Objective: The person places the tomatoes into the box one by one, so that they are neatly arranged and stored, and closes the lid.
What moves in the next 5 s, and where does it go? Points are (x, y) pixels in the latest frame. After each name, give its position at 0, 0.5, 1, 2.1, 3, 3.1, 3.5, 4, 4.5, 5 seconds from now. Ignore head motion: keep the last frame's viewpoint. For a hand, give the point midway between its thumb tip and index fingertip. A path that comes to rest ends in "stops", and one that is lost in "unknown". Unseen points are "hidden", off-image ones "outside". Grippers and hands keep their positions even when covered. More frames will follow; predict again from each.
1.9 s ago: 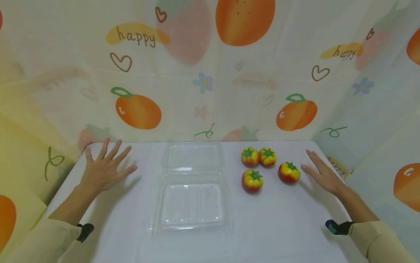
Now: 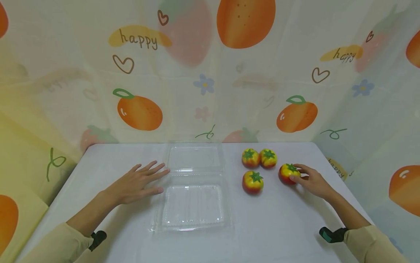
yellow-red tomato: (289, 174) (288, 170) (280, 163) (222, 174) (186, 191) (185, 192) (178, 193) stops
right hand: (285, 170) (285, 167) (276, 161) (218, 172) (182, 189) (180, 191) (175, 191) (170, 190) (183, 190) (218, 183)

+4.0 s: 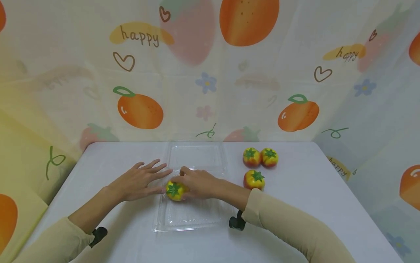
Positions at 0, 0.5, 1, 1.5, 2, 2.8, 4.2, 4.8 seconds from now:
yellow-red tomato: (254, 180) (254, 180) (254, 180) (254, 180) (254, 180) (254, 182) (217, 196) (205, 210)
right hand: (171, 189) (184, 189) (220, 182) (253, 179) (257, 177) (252, 180) (216, 195) (203, 209)

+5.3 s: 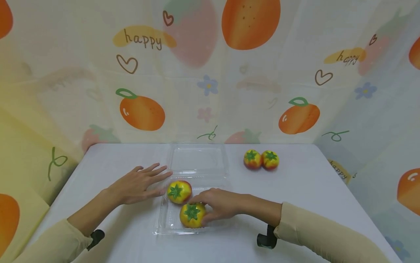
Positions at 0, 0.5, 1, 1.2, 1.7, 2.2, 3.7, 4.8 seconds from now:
yellow-red tomato: (193, 215) (185, 216) (176, 216) (175, 217) (179, 217) stops
right hand: (190, 214) (181, 216) (173, 216) (172, 216) (177, 212) (217, 168) (268, 156) (269, 160)

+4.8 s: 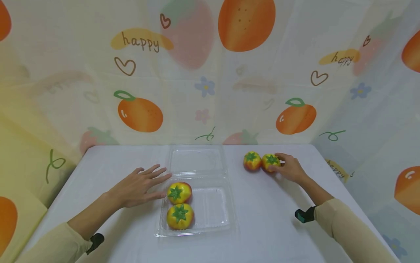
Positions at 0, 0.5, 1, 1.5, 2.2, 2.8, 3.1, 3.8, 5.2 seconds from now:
yellow-red tomato: (271, 163) (276, 162) (268, 158) (251, 156) (224, 171) (215, 186) (216, 190) stops
right hand: (267, 160) (271, 159) (264, 156) (248, 155) (219, 170) (211, 185) (211, 189) (212, 189) (250, 155)

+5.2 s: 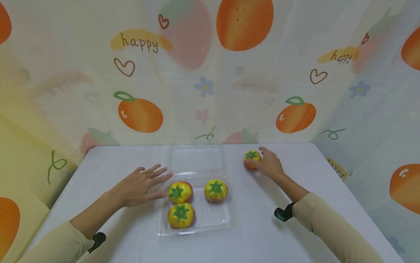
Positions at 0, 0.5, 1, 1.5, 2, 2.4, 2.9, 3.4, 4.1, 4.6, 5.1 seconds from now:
yellow-red tomato: (252, 160) (253, 160) (253, 161) (253, 168) (246, 171) (239, 175) (227, 189) (219, 208) (220, 211) stops
right hand: (250, 155) (248, 158) (249, 159) (248, 167) (241, 171) (233, 175) (222, 188) (215, 205) (215, 210) (217, 210) (219, 210)

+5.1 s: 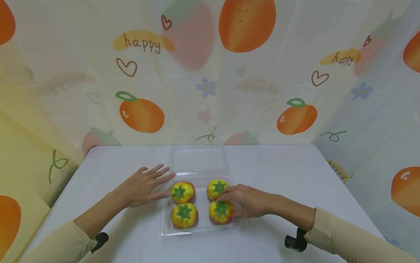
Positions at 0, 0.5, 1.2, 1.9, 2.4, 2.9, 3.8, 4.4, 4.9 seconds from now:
clear plastic clamshell box: (200, 190) (200, 190) (200, 190) (200, 189) (201, 184) (202, 179) (202, 188) (202, 192) (202, 195)
left hand: (168, 184) (166, 179) (164, 160) (167, 159) (163, 150) (166, 153) (165, 168) (161, 174) (162, 190)
right hand: (219, 211) (223, 195) (226, 157) (224, 155) (227, 149) (229, 150) (234, 169) (240, 176) (238, 188)

